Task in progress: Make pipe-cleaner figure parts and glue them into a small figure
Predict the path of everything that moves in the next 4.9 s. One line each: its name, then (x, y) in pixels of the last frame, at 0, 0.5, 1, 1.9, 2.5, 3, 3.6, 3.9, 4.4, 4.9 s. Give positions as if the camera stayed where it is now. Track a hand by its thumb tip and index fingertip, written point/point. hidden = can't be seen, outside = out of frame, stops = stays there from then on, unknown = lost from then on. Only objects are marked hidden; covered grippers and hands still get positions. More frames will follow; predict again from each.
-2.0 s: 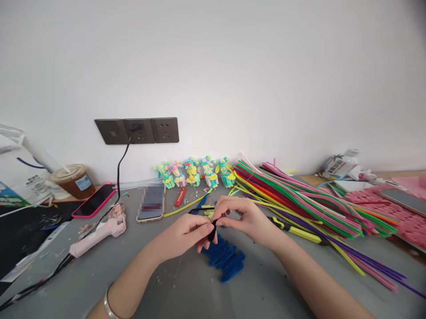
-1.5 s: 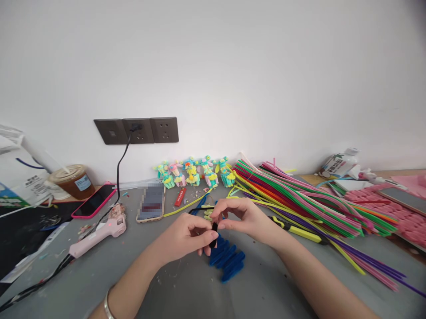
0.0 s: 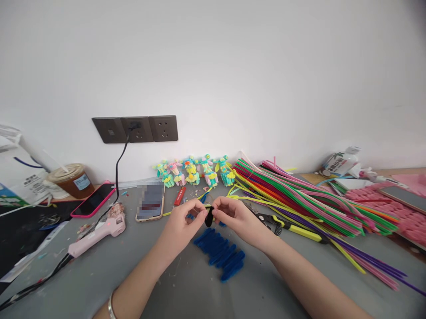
left hand: (208, 211)/(206, 217) (209, 214)/(207, 217) (212, 218)/(212, 217) (210, 205)/(206, 214) (209, 205)/(206, 213) (213, 209)/(208, 217) (204, 200)/(200, 204) (205, 202)/(202, 206) (206, 203)/(203, 208) (208, 204)/(204, 208)
right hand: (209, 210)/(215, 215) (209, 214)/(212, 220) (211, 214)/(210, 213) (208, 209)/(213, 212) (205, 212)/(207, 215) (209, 216)/(208, 225) (207, 216)/(212, 218) (207, 210)/(212, 218) (207, 215)/(212, 223) (207, 222)/(213, 220)

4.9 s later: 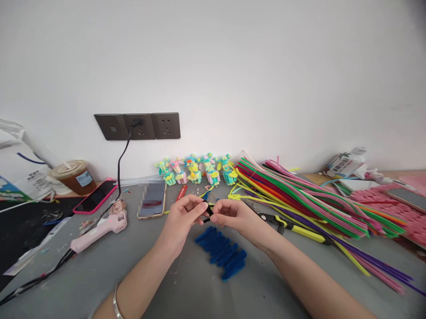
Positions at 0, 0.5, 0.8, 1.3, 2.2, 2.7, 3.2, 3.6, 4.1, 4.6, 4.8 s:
black pipe cleaner: (208, 213) (213, 202) (214, 209) (213, 221) (208, 210) (209, 212) (210, 210) (211, 208) (209, 216) (193, 216) (192, 218)
left hand: (210, 202)/(206, 206) (215, 211)/(212, 210) (218, 219)/(215, 213) (222, 234)/(218, 232) (211, 216)/(208, 211) (212, 216)/(212, 213) (211, 213)/(209, 210) (210, 211)/(210, 210) (209, 218)/(211, 218) (196, 218)/(201, 217) (194, 221)/(199, 221)
right hand: (210, 221)/(215, 219) (216, 211)/(222, 213) (215, 221)/(222, 222) (216, 237)/(222, 236) (215, 213)/(215, 209) (216, 213)/(216, 216) (214, 209)/(215, 212) (214, 208)/(214, 210) (213, 216)/(214, 217) (217, 205)/(214, 203) (217, 203)/(214, 201)

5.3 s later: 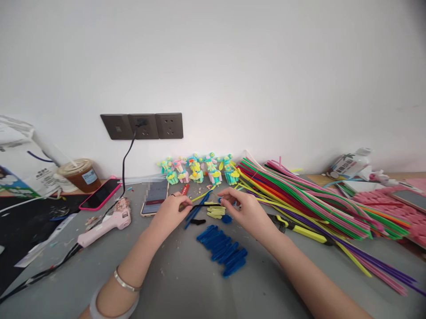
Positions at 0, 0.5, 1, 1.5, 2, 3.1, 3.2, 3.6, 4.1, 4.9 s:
black pipe cleaner: (209, 205) (206, 194) (230, 189) (237, 196) (238, 198) (239, 197) (239, 198) (243, 198) (243, 217) (236, 209)
left hand: (190, 206)/(193, 207) (188, 194)/(189, 199) (205, 214)/(204, 214) (207, 208)/(206, 205) (210, 208)/(210, 204) (208, 205)/(207, 206) (207, 206)/(208, 208) (210, 209)/(212, 213) (209, 212)/(215, 220) (210, 204)/(214, 211)
right hand: (223, 199)/(218, 198) (220, 196)/(216, 195) (220, 194)/(221, 199) (220, 196)/(225, 197) (219, 199)/(221, 202) (219, 200)/(222, 199) (219, 200)/(222, 200) (221, 201)/(221, 201) (224, 206)/(226, 211) (220, 207)/(218, 212)

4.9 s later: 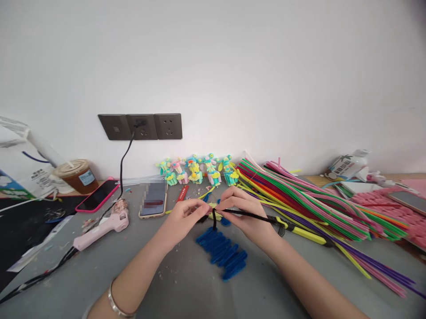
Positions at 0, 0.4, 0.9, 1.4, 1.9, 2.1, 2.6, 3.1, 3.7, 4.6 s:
black pipe cleaner: (236, 213) (232, 211) (223, 223) (229, 206) (219, 215) (219, 215) (216, 215) (216, 211) (208, 210) (210, 203)
left hand: (209, 206)/(213, 213) (211, 206)/(205, 214) (205, 200)/(203, 209) (217, 211)/(214, 220) (226, 231)/(222, 234) (224, 227)/(221, 228) (220, 217)/(209, 220) (214, 208)/(203, 218) (208, 201)/(202, 215) (204, 195)/(205, 202)
right hand: (220, 209)/(217, 214) (217, 209)/(218, 214) (212, 220)/(209, 215) (216, 214)/(216, 215) (217, 220)/(220, 225) (216, 219)/(219, 224) (217, 209)/(217, 211) (217, 209)/(223, 216) (213, 215)/(209, 218) (215, 206)/(217, 208)

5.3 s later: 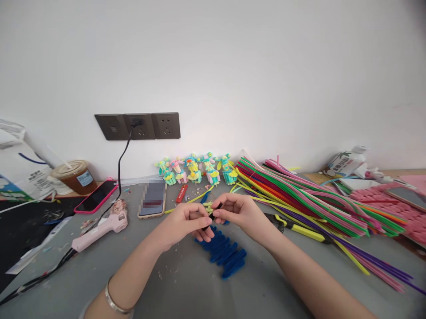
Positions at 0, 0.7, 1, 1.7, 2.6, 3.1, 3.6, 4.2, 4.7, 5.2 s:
black pipe cleaner: (211, 217) (210, 218) (209, 210) (209, 207) (217, 215) (215, 209) (210, 205) (210, 205) (200, 218) (198, 219)
left hand: (214, 218)/(211, 225) (215, 217)/(206, 226) (212, 210)/(203, 219) (212, 205)/(205, 217) (217, 215)/(215, 228) (214, 214)/(217, 209) (202, 206)/(210, 198) (202, 206)/(208, 203) (197, 223)/(202, 219) (204, 220)/(207, 221)
right hand: (213, 213)/(213, 210) (210, 212)/(213, 215) (213, 203)/(212, 208) (209, 210)/(214, 213) (216, 216)/(220, 213) (214, 211)/(219, 209) (214, 205)/(217, 208) (214, 198)/(216, 206) (224, 190)/(223, 193) (217, 214)/(211, 207)

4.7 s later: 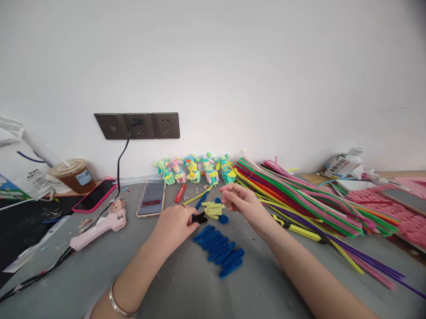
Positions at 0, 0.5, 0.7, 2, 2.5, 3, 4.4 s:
left hand: (195, 223)/(200, 218) (202, 220)/(205, 221) (199, 215)/(203, 218) (198, 211)/(206, 213) (196, 208)/(205, 214) stops
right hand: (222, 190)/(221, 193) (215, 213)/(209, 207) (215, 212)/(213, 210) (233, 196)/(222, 197) (229, 212)/(225, 225) (227, 213)/(224, 225) (270, 171)/(267, 170)

